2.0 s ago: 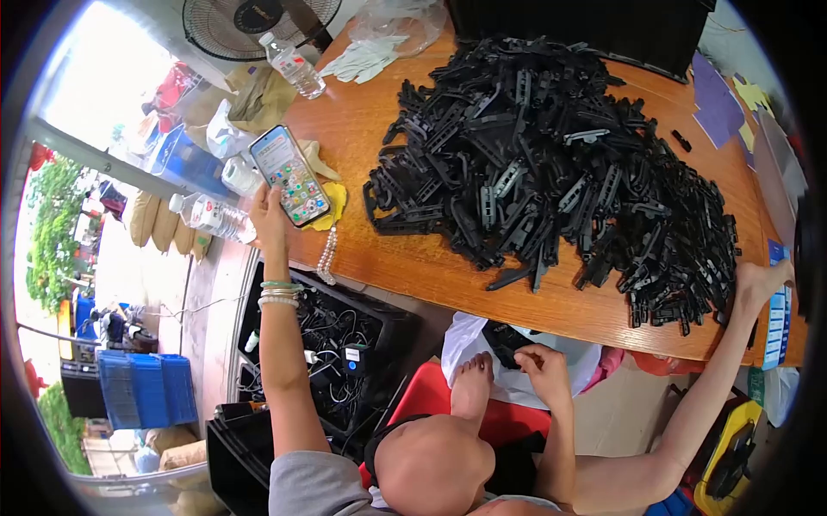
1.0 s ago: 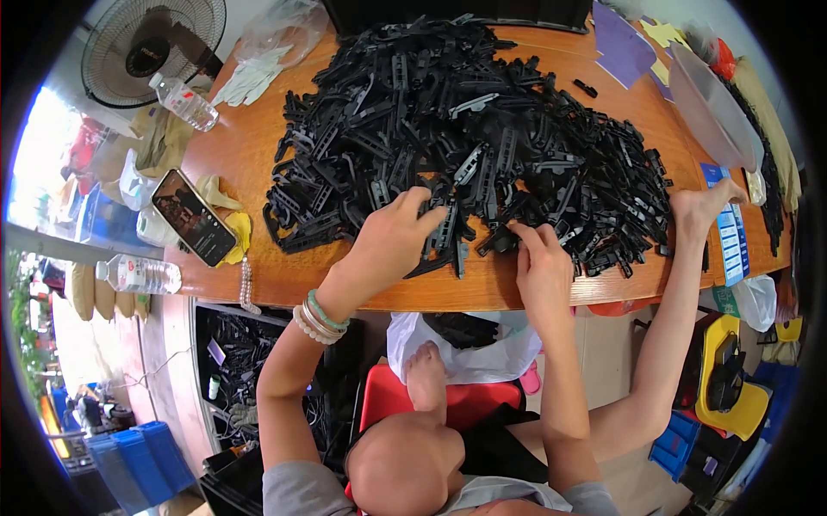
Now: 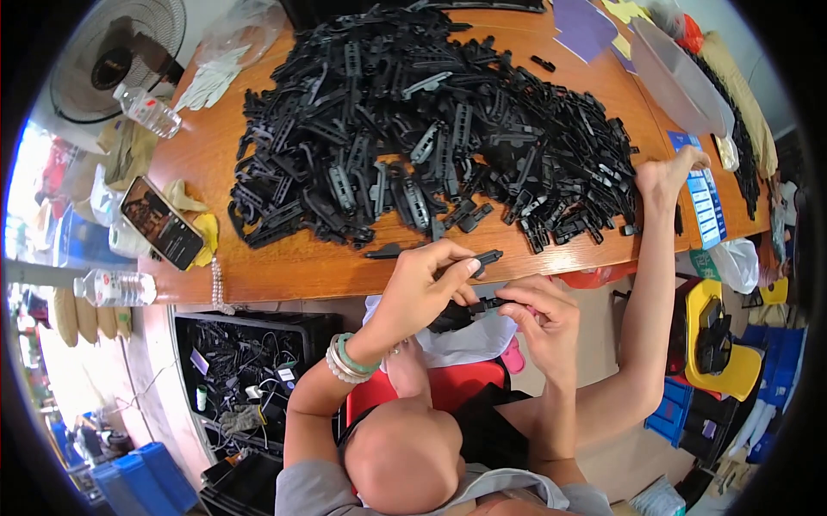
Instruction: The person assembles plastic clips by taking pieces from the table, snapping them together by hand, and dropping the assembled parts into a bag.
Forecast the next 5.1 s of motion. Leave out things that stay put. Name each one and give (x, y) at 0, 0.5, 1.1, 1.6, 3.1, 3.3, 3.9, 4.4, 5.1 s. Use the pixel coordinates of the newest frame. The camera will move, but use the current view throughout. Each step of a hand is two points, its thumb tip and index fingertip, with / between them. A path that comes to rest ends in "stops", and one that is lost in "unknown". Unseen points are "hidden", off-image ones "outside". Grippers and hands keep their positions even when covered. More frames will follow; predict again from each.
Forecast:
long black clip lever: (476, 262) (502, 287) (493, 302) (492, 306) (491, 291) (488, 296) (499, 296) (502, 308) (497, 314)
small black clip base: (488, 304) (508, 302) (504, 311) (499, 313) (508, 308) (500, 312) (502, 314) stops
left hand: (471, 260)/(478, 258) (499, 317)/(496, 277) (493, 323)/(494, 290) (489, 322)/(493, 294) (465, 293)/(484, 280) (473, 298)/(482, 285) (486, 323)/(489, 286) (488, 331)/(492, 299) (493, 335)/(491, 301)
right hand: (502, 307)/(502, 291) (506, 302)/(515, 291) (498, 314)/(509, 282) (496, 311)/(505, 291) (508, 307)/(516, 288) (502, 316)/(507, 297) (500, 311)/(509, 305) (495, 324)/(509, 296) (497, 318)/(505, 302)

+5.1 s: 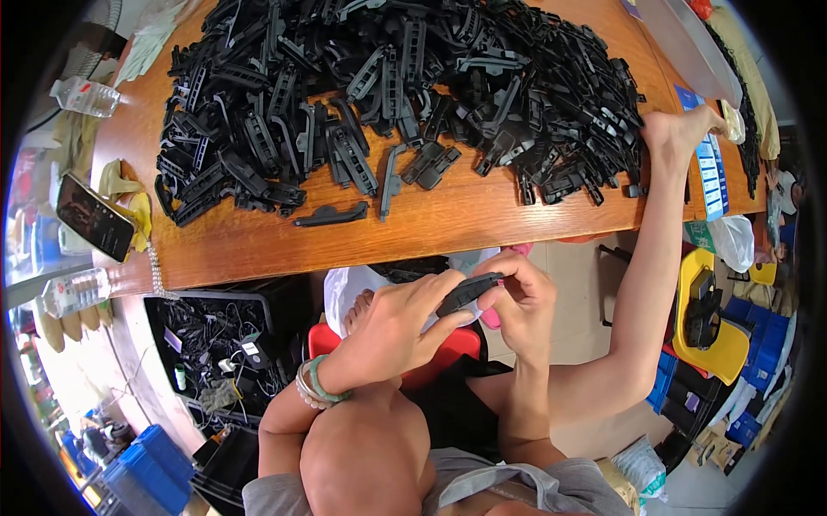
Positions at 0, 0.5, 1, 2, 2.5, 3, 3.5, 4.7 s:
long black clip lever: (389, 178) (396, 176) (400, 194) (458, 268) (467, 275) (455, 270) hidden hidden
small black clip base: (437, 168) (444, 171) (458, 226) (461, 285) (471, 288) (464, 278) hidden hidden
long black clip lever: (331, 214) (331, 214) (331, 214) (331, 214) (331, 214) (331, 214) (336, 215) (416, 255)
small black clip base: hidden hidden (421, 155) (421, 155) (421, 155) (421, 155) (408, 162) (426, 276)
left hand: (461, 319)/(458, 277) (374, 207)/(385, 183) (389, 188)/(396, 183) (441, 296)/(446, 252) (450, 303)/(456, 260) (446, 297)/(450, 260) (326, 233)/(328, 219) (406, 284)/(408, 253)
right hand: (466, 296)/(477, 274) (461, 183)/(460, 159) (471, 238)/(482, 223) (455, 289)/(469, 237) (466, 288)/(479, 256) (464, 285)/(469, 256) (421, 175)/(421, 157) (441, 279)/(437, 259)

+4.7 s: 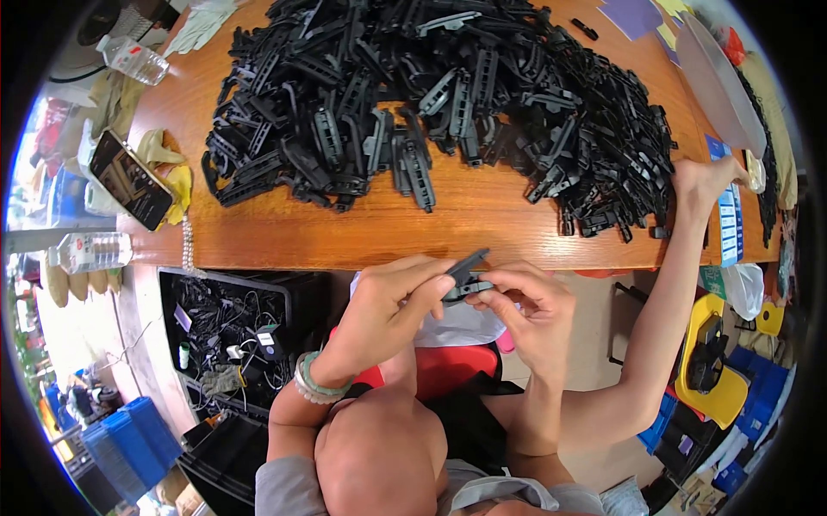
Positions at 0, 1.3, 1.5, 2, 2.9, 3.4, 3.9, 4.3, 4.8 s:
long black clip lever: (463, 268) (483, 301) (483, 299) (486, 292) hidden hidden hidden hidden hidden
small black clip base: (470, 289) (495, 309) (495, 307) (491, 300) hidden hidden hidden hidden hidden
long black clip lever: hidden hidden hidden hidden hidden hidden (463, 260) (489, 275) (498, 294)
small black clip base: hidden hidden hidden hidden (512, 213) (504, 228) (526, 260) (496, 292) (501, 310)
left hand: (451, 294)/(454, 266) (472, 321)/(479, 287) (468, 320)/(476, 284) (468, 319)/(475, 283) (544, 97)/(532, 77) (557, 140)/(549, 131) (458, 239)/(463, 245) (476, 300)/(481, 264) (484, 325)/(488, 285)
right hand: (480, 293)/(480, 274) (482, 316)/(496, 275) (487, 311)/(498, 278) (484, 308)/(497, 280) (509, 225)/(518, 216) (504, 237)/(508, 219) (538, 269)/(545, 247) (498, 297)/(504, 282) (496, 315)/(511, 275)

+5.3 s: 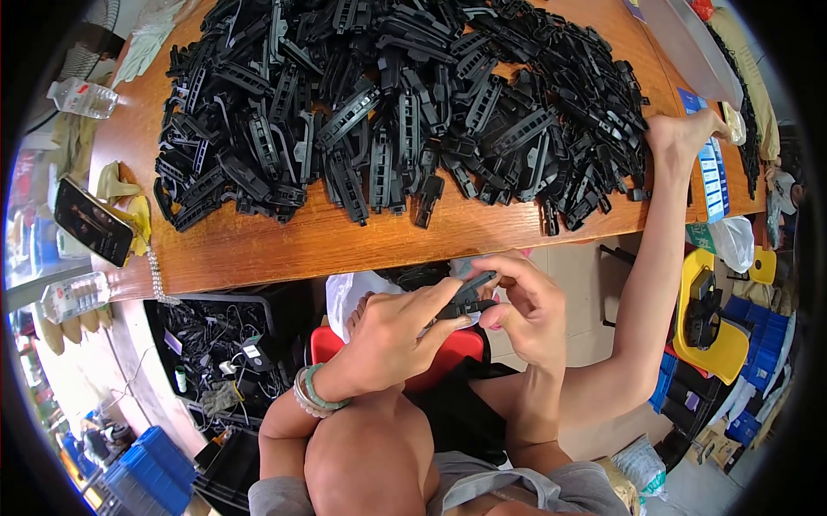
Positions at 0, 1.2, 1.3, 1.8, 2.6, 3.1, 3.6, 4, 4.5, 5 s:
long black clip lever: hidden hidden hidden (430, 204) (462, 272) (472, 281) (468, 278) hidden hidden hidden
small black clip base: (428, 201) (428, 201) (431, 200) (459, 246) (475, 287) (482, 291) (478, 289) hidden hidden hidden
long black clip lever: (349, 117) (349, 117) (349, 117) (349, 117) (349, 117) (349, 117) (349, 117) (349, 117) (354, 97) (375, 186)
small black clip base: hidden hidden hidden hidden (430, 177) (430, 177) (430, 177) (430, 177) (440, 188) (503, 211)
left hand: (459, 321)/(460, 280) (396, 166)/(399, 148) (405, 160)/(405, 144) (411, 210)/(415, 189) (461, 304)/(453, 261) (469, 311)/(459, 270) (472, 314)/(455, 270) (388, 232)/(384, 216) (355, 119)/(338, 113) (389, 201)/(376, 159)
right hand: (471, 309)/(479, 267) (435, 253)/(439, 233) (431, 244)/(436, 224) (480, 251)/(477, 232) (480, 280)/(490, 250) (482, 282)/(486, 250) (483, 280)/(476, 268) (443, 258)/(444, 244) (445, 208)/(463, 194) (505, 223)/(504, 198)

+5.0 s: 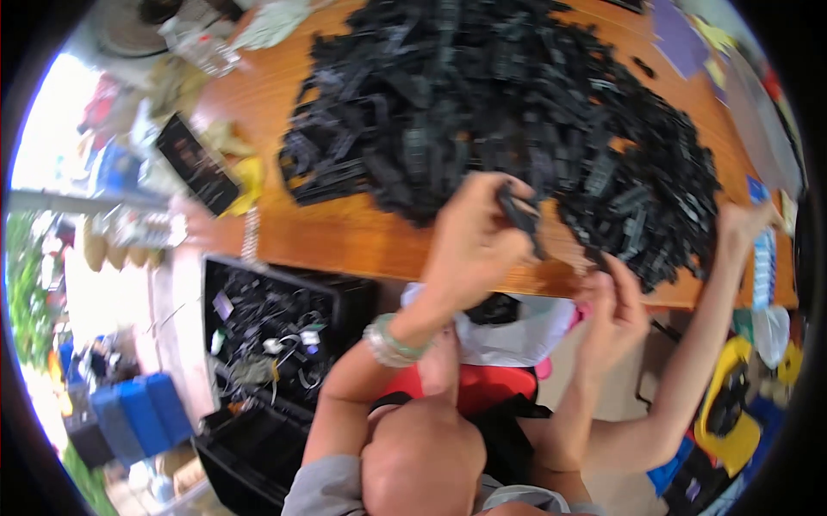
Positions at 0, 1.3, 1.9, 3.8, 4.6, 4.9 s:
long black clip lever: (519, 217) (549, 279) (550, 294) hidden hidden hidden
small black clip base: (598, 261) (549, 298) (556, 307) hidden hidden hidden
small black clip base: hidden hidden hidden (584, 250) (561, 305) (569, 311)
left hand: (514, 232)/(512, 194) (533, 280)/(540, 273) (536, 323)/(542, 284) (557, 154)/(539, 143) (550, 266)/(560, 268) (557, 307)/(564, 291)
right hand: (593, 272)/(596, 251) (556, 300)/(559, 291) (551, 306)/(567, 267) (593, 249)/(598, 237) (574, 306)/(572, 292) (576, 313)/(574, 308)

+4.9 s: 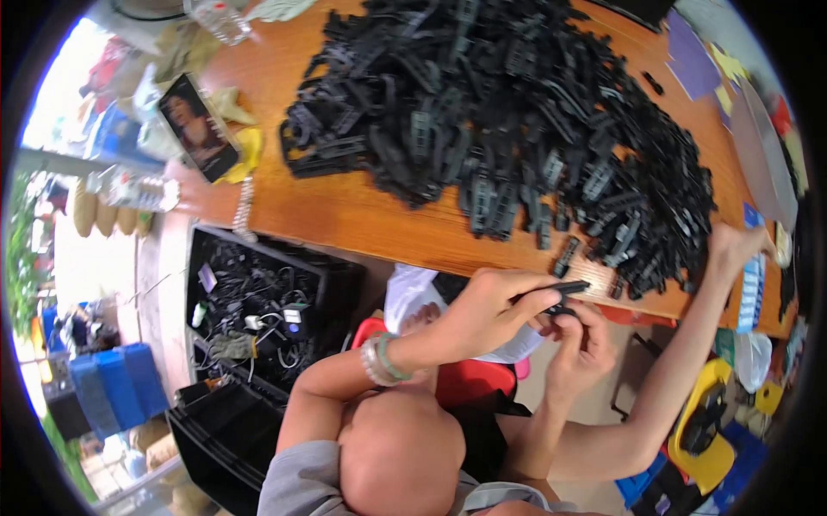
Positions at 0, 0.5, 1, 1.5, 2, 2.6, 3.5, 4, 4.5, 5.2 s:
long black clip lever: (558, 289) (549, 308) (540, 315) (543, 315) hidden hidden hidden hidden hidden hidden
small black clip base: (558, 310) (551, 324) (543, 327) (544, 323) hidden hidden hidden hidden hidden hidden
long black clip lever: hidden hidden hidden hidden hidden hidden (578, 248) (582, 305) (564, 313) (552, 314)
small black clip base: (566, 255) (566, 255) (566, 255) (566, 255) (566, 255) (576, 265) (575, 289) (581, 320) (567, 327) (557, 325)
left hand: (549, 304)/(555, 288) (537, 339)/(546, 297) (532, 344)/(536, 305) (534, 334)/(542, 302) (515, 248)/(532, 232) (539, 216)/(523, 204) (575, 253)/(572, 242) (563, 335)/(577, 287) (550, 339)/(559, 295) (541, 341)/(548, 305)
right hand: (565, 313)/(564, 307) (561, 316)/(563, 312) (538, 330)/(558, 291) (547, 320)/(561, 302) (541, 286)/(551, 277) (563, 266)/(578, 249) (577, 292)/(581, 279) (579, 319)/(586, 313) (565, 329)/(586, 290) (557, 322)/(557, 300)

